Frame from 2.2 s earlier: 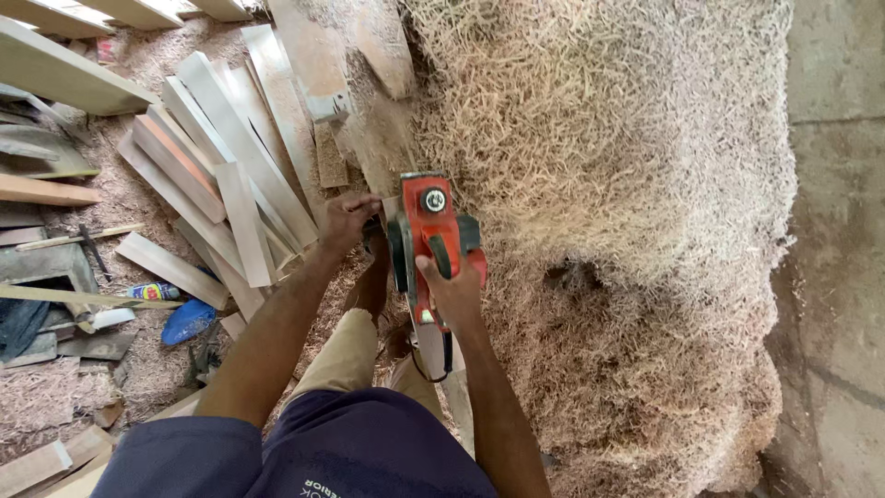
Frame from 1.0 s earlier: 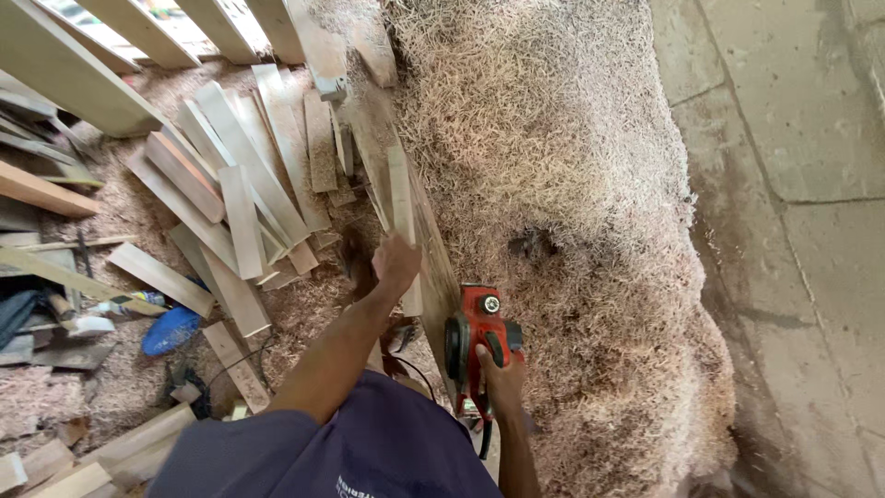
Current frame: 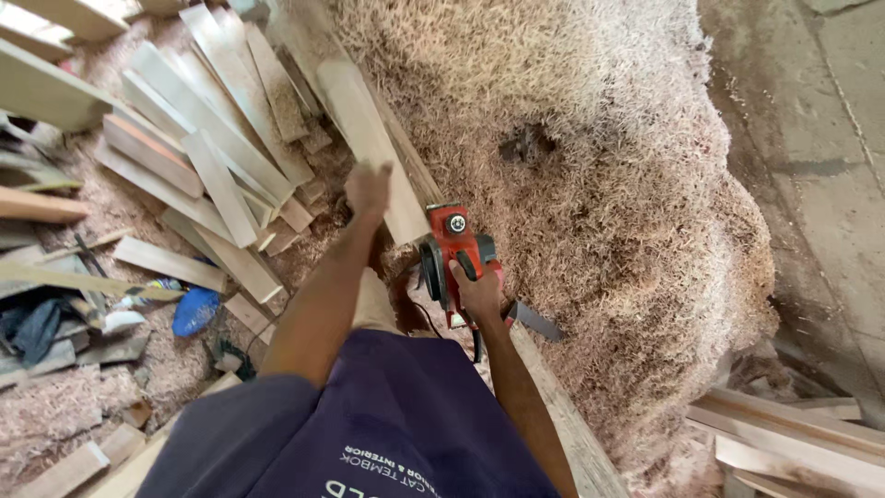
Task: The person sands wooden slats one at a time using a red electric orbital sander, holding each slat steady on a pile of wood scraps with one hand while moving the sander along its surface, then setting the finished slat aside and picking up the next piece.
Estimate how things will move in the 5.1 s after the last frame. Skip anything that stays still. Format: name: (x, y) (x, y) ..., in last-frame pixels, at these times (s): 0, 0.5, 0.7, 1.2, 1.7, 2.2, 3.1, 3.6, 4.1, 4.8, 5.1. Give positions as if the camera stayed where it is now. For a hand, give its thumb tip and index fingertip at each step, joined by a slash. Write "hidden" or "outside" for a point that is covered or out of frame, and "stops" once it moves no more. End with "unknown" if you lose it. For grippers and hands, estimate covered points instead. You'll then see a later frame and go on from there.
red electric planer: (459, 263) (457, 256) (458, 258) (449, 265) (418, 241) (395, 200) (340, 120) (340, 105) (350, 121) (327, 87) (310, 61)
pale wooden slat: (373, 149) (341, 149) (357, 162) (355, 132) (351, 120) (344, 112) (311, 54) (290, 32) (386, 205) (392, 191) (386, 177)
left hand: (393, 162)/(370, 162) (326, 146)/(346, 158) (348, 166)/(345, 180) (357, 137)/(331, 138) (328, 84)/(308, 57) (331, 84)/(312, 60) (318, 59)/(318, 69) (304, 48)/(312, 71) (359, 201)/(355, 195) (419, 225)/(402, 217) (408, 221)/(396, 217)
right hand: (453, 265)/(459, 279) (450, 261)/(455, 272) (452, 263)/(458, 274) (451, 291)/(458, 289) (414, 270)/(425, 264) (391, 227)/(401, 230) (337, 127)/(350, 135) (333, 116)/(346, 121) (349, 131)/(360, 141) (321, 93)/(335, 103) (304, 63)/(319, 74)

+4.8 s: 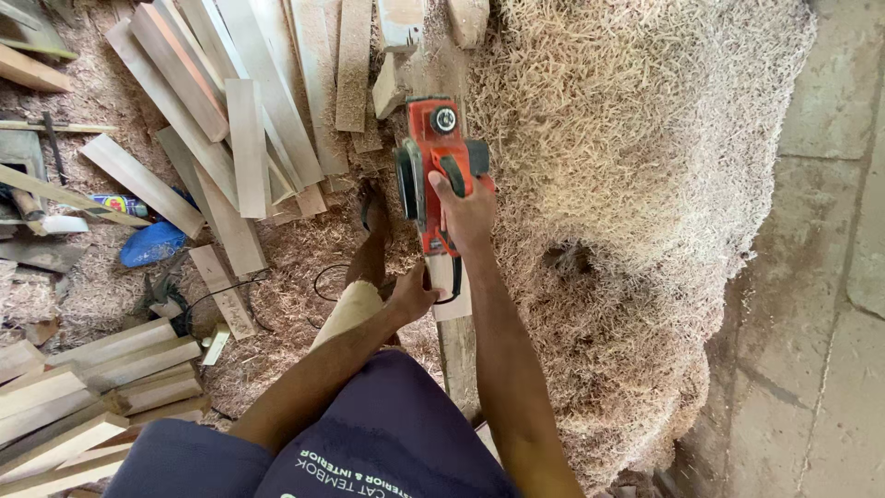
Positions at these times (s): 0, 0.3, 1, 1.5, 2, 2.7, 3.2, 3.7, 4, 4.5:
red electric planer: (440, 169) (437, 138) (457, 326) (450, 262) (450, 205) (449, 145) (503, 269) (489, 329) (475, 317) (479, 309)
pale wooden slat: (447, 277) (445, 257) (440, 218) (438, 182) (444, 302) (442, 264) (433, 215) (445, 196) (443, 196) (489, 266)
left hand: (443, 292)/(428, 275) (434, 284)/(422, 272) (415, 135)/(413, 128) (411, 138)/(404, 129) (405, 138)/(402, 129) (404, 135)/(400, 123) (418, 209)/(402, 203) (451, 223)/(428, 195) (455, 225)/(427, 200) (479, 270)/(467, 234)
right hand: (434, 175)/(439, 183) (432, 140)/(437, 149) (446, 359)/(451, 362) (440, 289)/(443, 288) (444, 219)/(446, 232) (443, 143)/(447, 155) (500, 279)/(501, 284) (486, 340)/(488, 350) (470, 327)/(471, 340) (474, 314)/(472, 327)

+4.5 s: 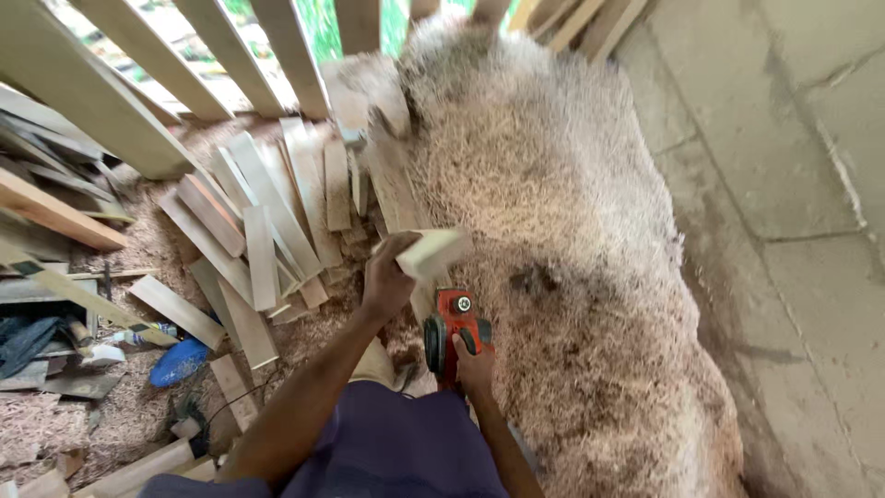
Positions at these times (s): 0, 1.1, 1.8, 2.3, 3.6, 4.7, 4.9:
red electric planer: (459, 332) (455, 325) (459, 321) (463, 330) (441, 340) (437, 352) (439, 350)
pale wooden slat: (431, 253) (314, 267) (280, 321) (264, 326) (239, 222) stops
left hand: (429, 264)/(414, 238) (321, 282)/(301, 266) (263, 329)/(234, 327) (229, 324)/(229, 333) (458, 352)/(431, 328) (442, 357)/(432, 345) (444, 357)/(434, 344)
right hand: (456, 336)/(458, 351) (457, 319)/(461, 340) (466, 317)/(469, 337) (472, 322)/(475, 341) (427, 377)/(438, 356) (549, 395)/(554, 403) (523, 385)/(528, 392)

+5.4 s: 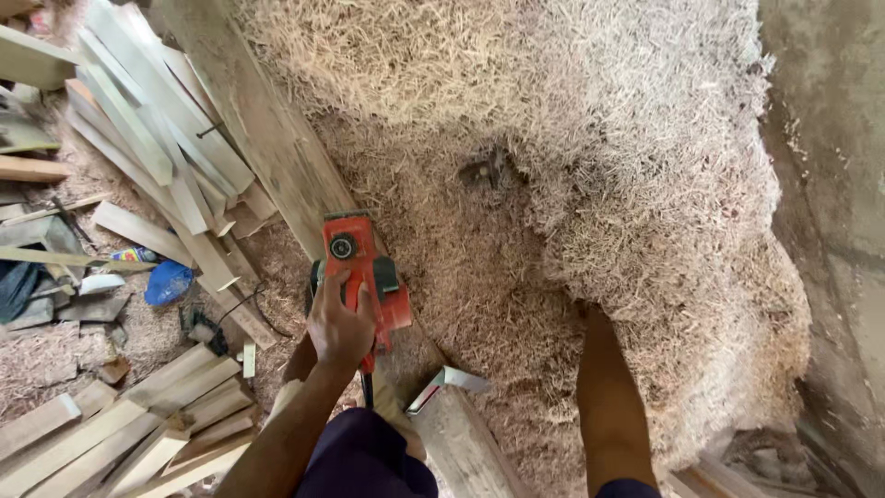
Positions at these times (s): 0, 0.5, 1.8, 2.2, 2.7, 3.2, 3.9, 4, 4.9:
red electric planer: (357, 277) (357, 274) (402, 271) (391, 273) (357, 248) (270, 110) (282, 131) (289, 169) (312, 237)
reddish-brown wooden slat: hidden hidden (272, 128) (274, 87) (279, 94) (243, 28) (242, 32) (256, 63) (282, 89)
left hand: (363, 287)/(346, 273) (365, 278)/(350, 264) (277, 195)/(291, 188) (299, 164)/(309, 161) (242, 60)/(230, 59) (243, 64)/(231, 72) (231, 31)/(232, 54) (228, 34)/(225, 53) (241, 32)/(229, 45)
right hand: (571, 266)/(568, 278) (567, 282)/(546, 284) (396, 286)/(416, 273) (379, 277)/(401, 284) (351, 277)/(369, 279) (256, 134)/(290, 148) (273, 163)/(310, 187) (275, 198)/(307, 205) (287, 262)/(322, 253)

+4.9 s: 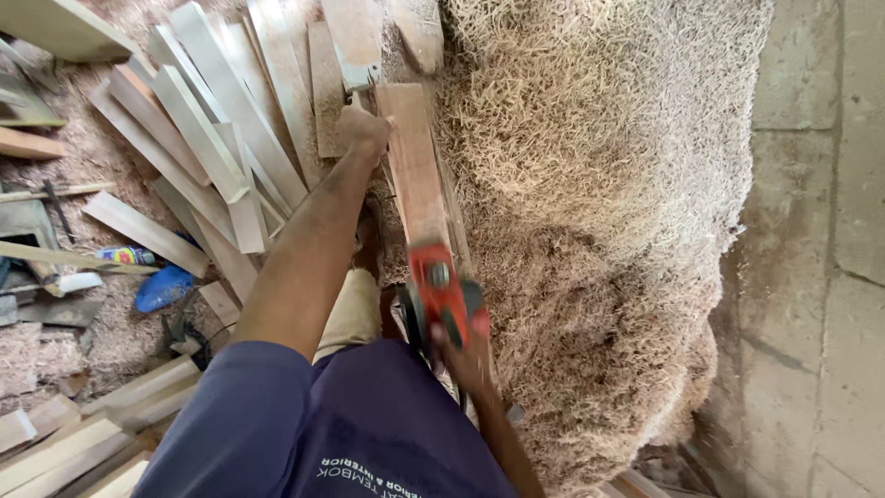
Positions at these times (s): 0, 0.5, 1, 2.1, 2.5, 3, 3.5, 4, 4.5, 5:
red electric planer: (442, 302) (418, 210) (458, 308) (441, 232) (440, 212) (484, 324) (489, 355) (479, 360) (459, 318) (438, 227)
reddish-brown wooden slat: (413, 169) (404, 125) (410, 181) (403, 145) (406, 125) (417, 175) (404, 208) (410, 166) (409, 174) (397, 132)
left hand: (395, 120)/(375, 123) (393, 114)/(368, 118) (388, 117)/(370, 126) (389, 119)/(370, 128) (386, 96)/(360, 92) (444, 174)/(384, 144) (410, 238)/(443, 203) (394, 196)/(442, 194) (388, 109)/(353, 96) (384, 104)/(367, 109)
right hand: (432, 323)/(439, 312) (404, 229)/(415, 236) (448, 332)/(458, 311) (432, 250)/(437, 242) (436, 233)/(443, 247) (456, 285)/(462, 292) (468, 330)/(471, 333) (472, 377)/(474, 375) (453, 348)/(460, 354) (432, 247)/(433, 241)

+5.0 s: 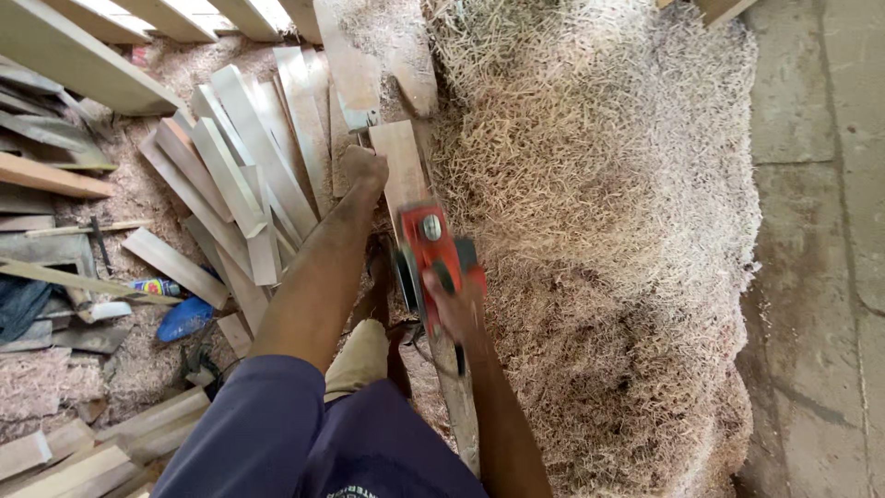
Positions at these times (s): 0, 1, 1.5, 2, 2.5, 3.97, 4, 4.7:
red electric planer: (436, 260) (427, 260) (426, 303) (440, 304) (438, 263) (465, 353) (464, 353) (464, 344)
reddish-brown wooden slat: (402, 173) (401, 172) (415, 202) (416, 198) (408, 179) (401, 207) (398, 209) (385, 181)
left hand: (390, 148)/(375, 153) (383, 149)/(372, 159) (392, 151)/(379, 150) (392, 153)/(374, 154) (392, 155)/(373, 161) (383, 256)/(386, 260) (379, 251)/(381, 255) (357, 196)/(360, 200)
right hand: (427, 279)/(432, 275) (420, 282)/(430, 277) (415, 333)/(427, 318) (433, 329)/(441, 324) (428, 281)/(438, 275) (459, 378)/(463, 368) (459, 377)/(463, 368) (459, 367)/(463, 367)

